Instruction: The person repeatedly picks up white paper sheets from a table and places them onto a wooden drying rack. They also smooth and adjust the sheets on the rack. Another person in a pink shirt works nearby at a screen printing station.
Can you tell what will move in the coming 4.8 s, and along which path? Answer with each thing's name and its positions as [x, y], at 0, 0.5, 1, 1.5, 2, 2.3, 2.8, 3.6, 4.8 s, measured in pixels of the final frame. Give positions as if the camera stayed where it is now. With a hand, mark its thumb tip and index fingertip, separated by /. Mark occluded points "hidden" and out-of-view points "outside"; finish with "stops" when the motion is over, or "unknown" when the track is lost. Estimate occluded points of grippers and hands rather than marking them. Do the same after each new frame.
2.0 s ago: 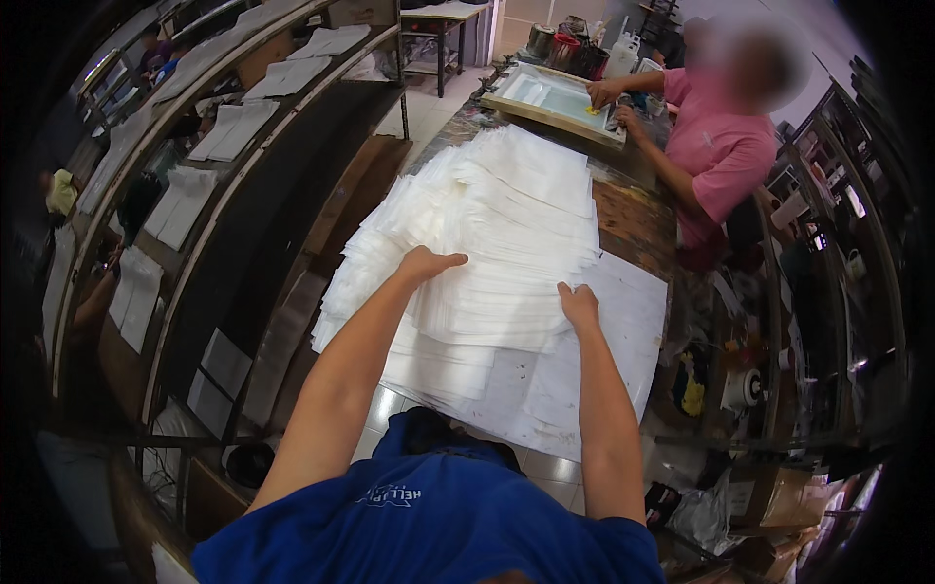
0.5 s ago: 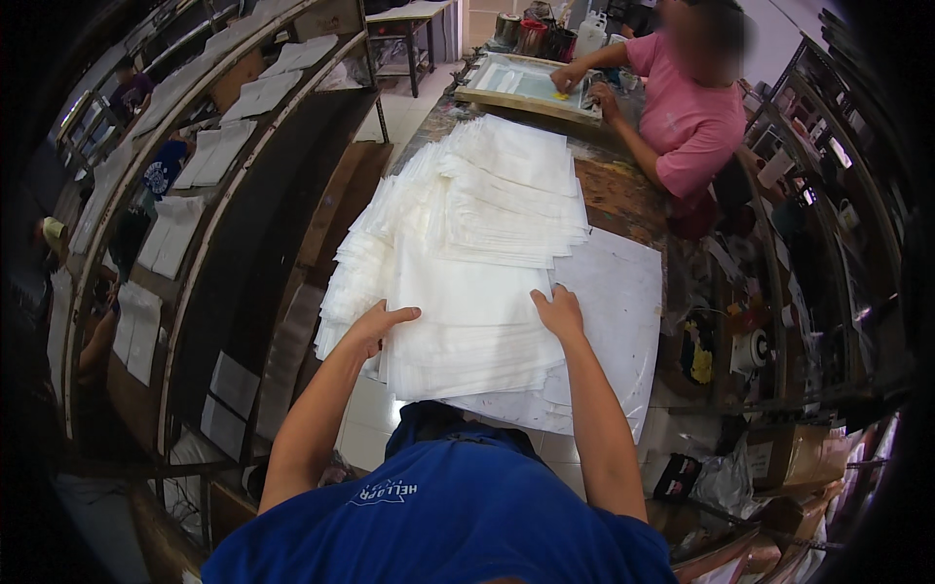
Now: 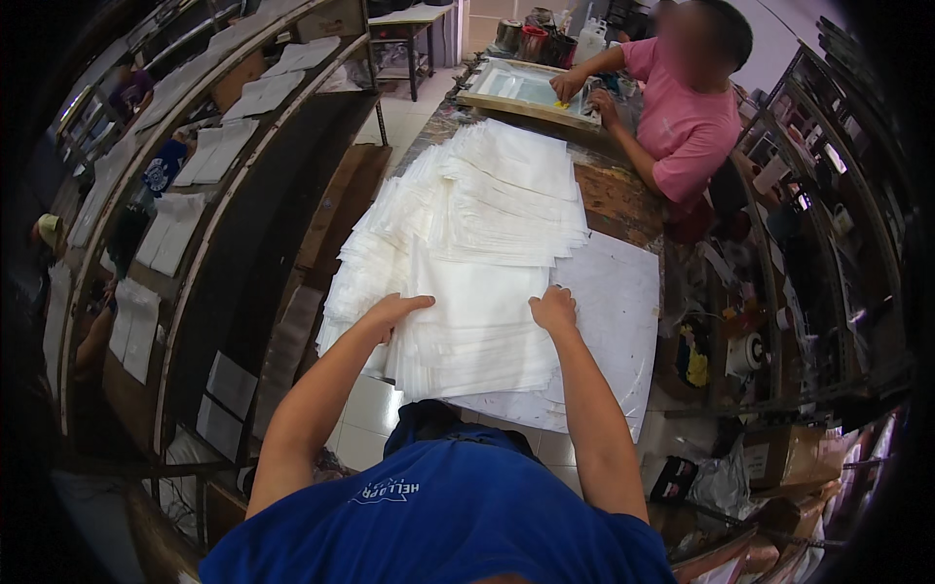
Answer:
stack of white sheets: [473, 324] [482, 337] [489, 343] [493, 339] [513, 316] [542, 240] [535, 157] [518, 166] [517, 159]
left hand: [429, 299]/[411, 306] [437, 325]/[435, 320] [454, 338]/[455, 322] [449, 330]/[451, 310] [473, 300]/[475, 285] [508, 213]/[507, 209] [513, 120]/[509, 127] [488, 140]/[479, 146] [487, 139]/[470, 122]
right hand: [531, 301]/[552, 295] [538, 336]/[554, 328] [535, 360]/[547, 345] [545, 363]/[542, 353] [566, 342]/[564, 331] [601, 270]/[602, 262] [580, 170]/[581, 170] [557, 179]/[560, 178] [518, 177]/[534, 166]

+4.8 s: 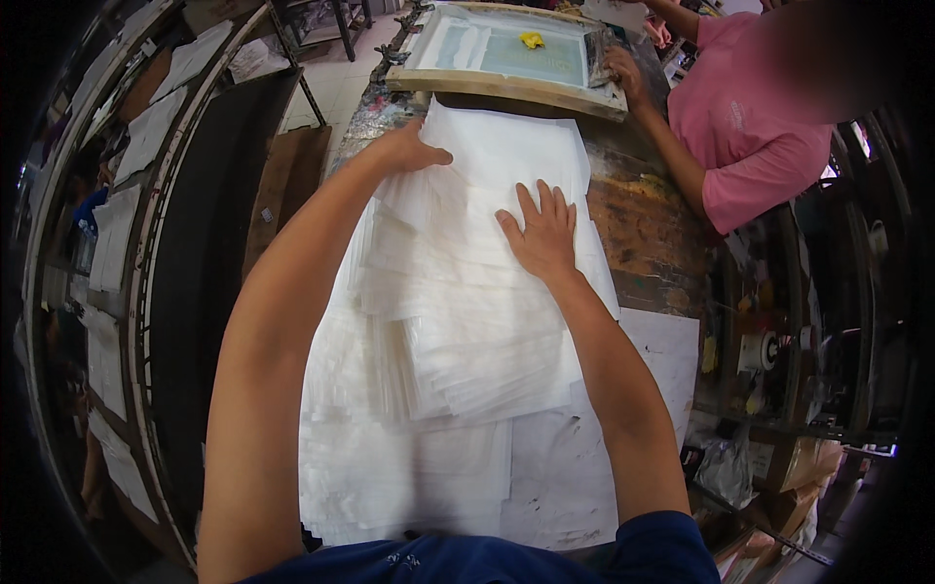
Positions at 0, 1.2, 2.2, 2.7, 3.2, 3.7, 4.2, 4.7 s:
left hand: [444, 159]/[411, 122] [432, 179]/[413, 144] [433, 185]/[405, 141] [434, 186]/[406, 141] [436, 185]/[419, 131] [438, 188]/[423, 146] [452, 194]/[445, 149] [413, 172]/[427, 137]
right hand: [503, 218]/[525, 189] [487, 227]/[520, 193] [569, 182]/[570, 181] [592, 200]/[612, 190] [589, 206]/[598, 198] [530, 227]/[555, 201] [531, 235]/[557, 210] [598, 426]/[602, 406]

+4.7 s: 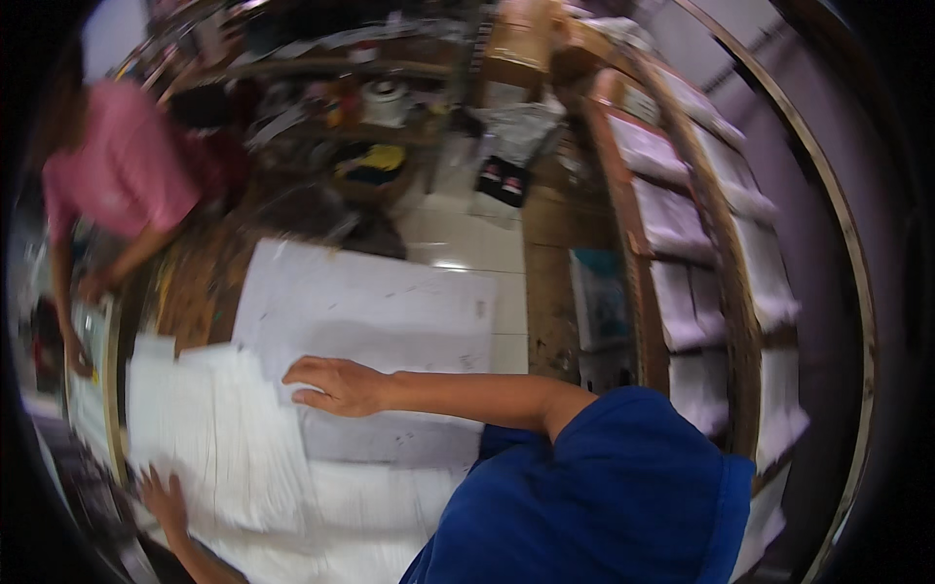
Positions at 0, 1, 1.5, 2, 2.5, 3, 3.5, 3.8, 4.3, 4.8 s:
left hand: [170, 481]/[148, 466] [493, 408]/[476, 377] [522, 404]/[521, 376] [566, 392]/[568, 366] [591, 401]/[587, 378] [546, 413]/[533, 410] [512, 412]/[497, 412] [510, 409]/[497, 408] [501, 405]/[491, 406] [493, 364]/[487, 368]
right hand: [298, 396]/[291, 382] [601, 358]/[589, 347] [602, 373]/[595, 356] [725, 394]/[724, 371] [738, 420]/[741, 401] [740, 425]/[744, 412] [731, 427]/[738, 414] [732, 427]/[738, 414] [743, 404]/[746, 391] [767, 287]/[776, 268]

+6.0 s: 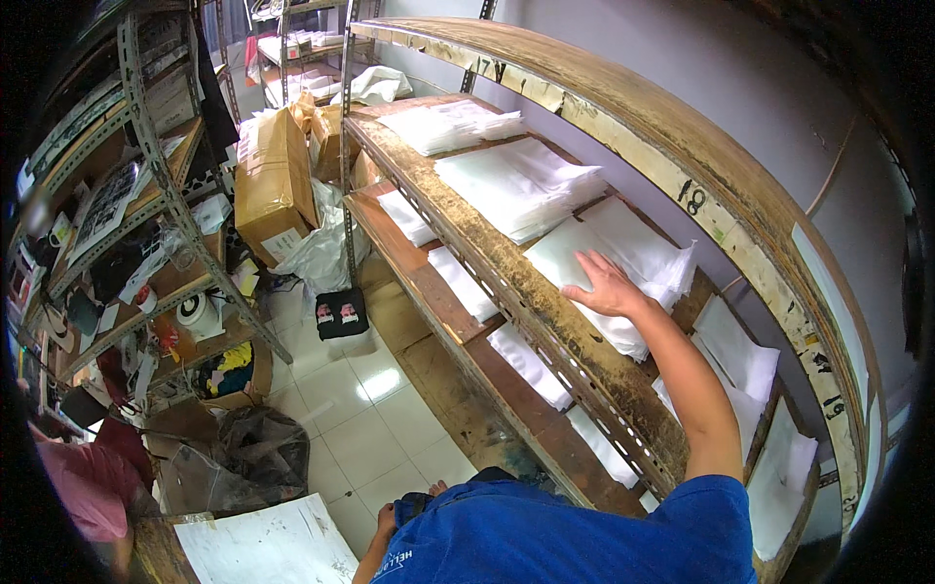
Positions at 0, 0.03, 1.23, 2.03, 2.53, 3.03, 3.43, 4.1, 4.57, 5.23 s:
left hand: [401, 504]/[399, 505] [401, 506]/[399, 506] [399, 499]/[394, 499] [412, 519]/[411, 524] [479, 580]/[480, 582] outside outside [419, 414]/[422, 412] [531, 261]/[528, 249] [566, 285]/[563, 265]
right hand: [567, 291]/[584, 255] [565, 294]/[580, 253] [495, 285]/[494, 258] [469, 283]/[464, 256] [458, 281]/[448, 251] [362, 336]/[338, 308] [447, 284]/[435, 260] [459, 305]/[462, 282] [586, 317]/[586, 306] [654, 298]/[672, 309]

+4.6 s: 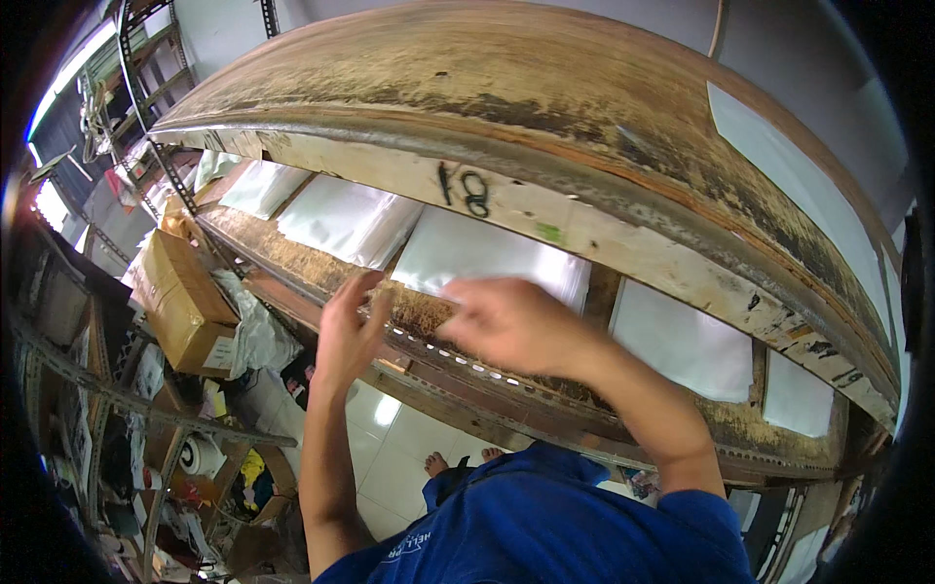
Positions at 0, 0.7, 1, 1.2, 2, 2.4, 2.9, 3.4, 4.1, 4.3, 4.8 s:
left hand: [383, 298]/[378, 282] [450, 283]/[437, 262] [450, 284]/[437, 263] [448, 282]/[435, 252] [446, 231]/[449, 211] [442, 246]/[446, 224] [438, 251]/[441, 220] [430, 236]/[438, 214] [428, 249]/[432, 219] [427, 248]/[434, 219] [439, 226]/[437, 223]
right hand: [471, 329]/[469, 310] [557, 244]/[590, 239] [557, 256]/[607, 238] [568, 262]/[599, 236] [596, 277]/[637, 247] [570, 281]/[631, 252] [561, 291]/[615, 253] [560, 283]/[607, 252] [555, 291]/[618, 254] [556, 293]/[612, 260] [572, 249]/[590, 244]

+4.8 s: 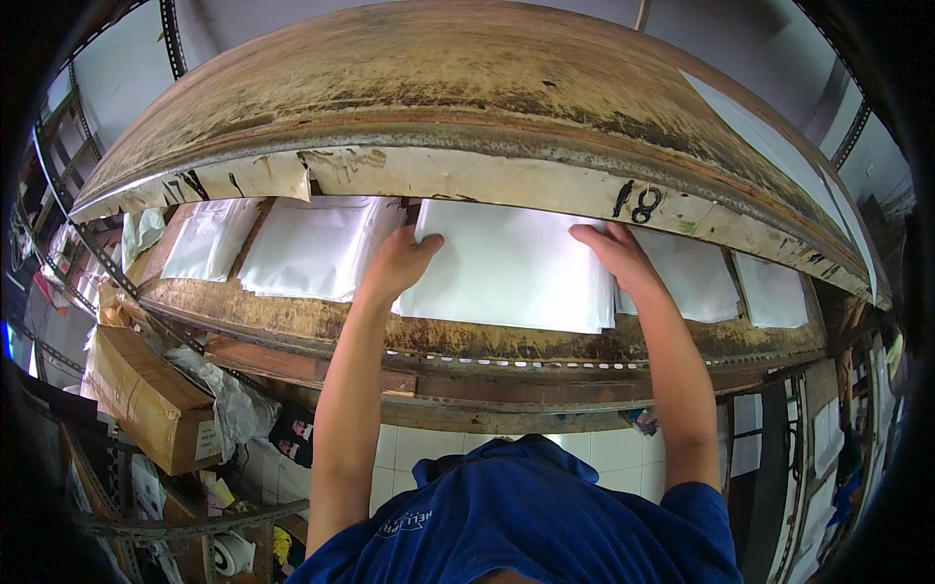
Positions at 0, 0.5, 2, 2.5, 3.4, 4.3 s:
left hand: [437, 239]/[426, 236] [443, 242]/[427, 223] [439, 248]/[433, 239] [460, 266]/[448, 242] [476, 279]/[448, 238] [483, 314]/[482, 285]
right hand: [574, 231]/[578, 221] [553, 232]/[565, 208] [553, 264]/[556, 238] [548, 266]/[555, 244] [547, 269]/[559, 242] [545, 320]/[539, 302]

